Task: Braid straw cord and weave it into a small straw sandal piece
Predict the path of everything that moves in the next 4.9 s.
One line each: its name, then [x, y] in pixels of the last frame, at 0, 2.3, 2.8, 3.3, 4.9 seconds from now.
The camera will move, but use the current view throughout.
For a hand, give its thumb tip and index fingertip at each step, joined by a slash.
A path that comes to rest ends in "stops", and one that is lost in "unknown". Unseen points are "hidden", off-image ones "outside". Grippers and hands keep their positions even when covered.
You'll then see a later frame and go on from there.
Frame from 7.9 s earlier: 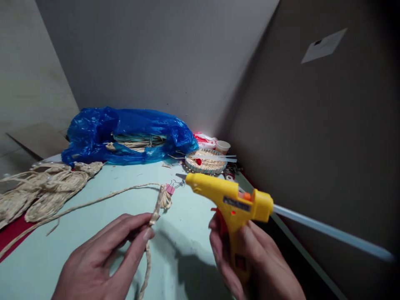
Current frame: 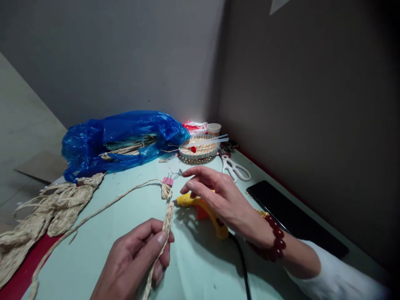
braided straw cord: [166, 231] [170, 232] [168, 225] [170, 230] [172, 224]
right hand: [183, 184]/[179, 179] [171, 206]/[178, 229] [170, 205]/[169, 205] [176, 197]/[170, 201] [167, 216]/[172, 214]

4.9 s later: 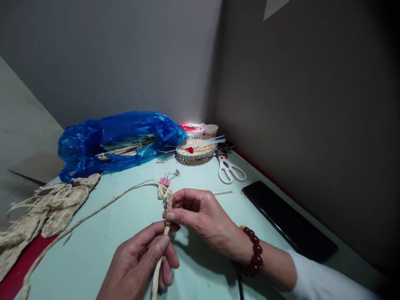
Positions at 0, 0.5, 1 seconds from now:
braided straw cord: [167, 223] [172, 217] [170, 213]
left hand: [175, 231]/[175, 247] [178, 231]/[179, 244] [169, 234]/[169, 256]
right hand: [161, 215]/[167, 213] [175, 193]/[178, 197] [178, 184]/[184, 189]

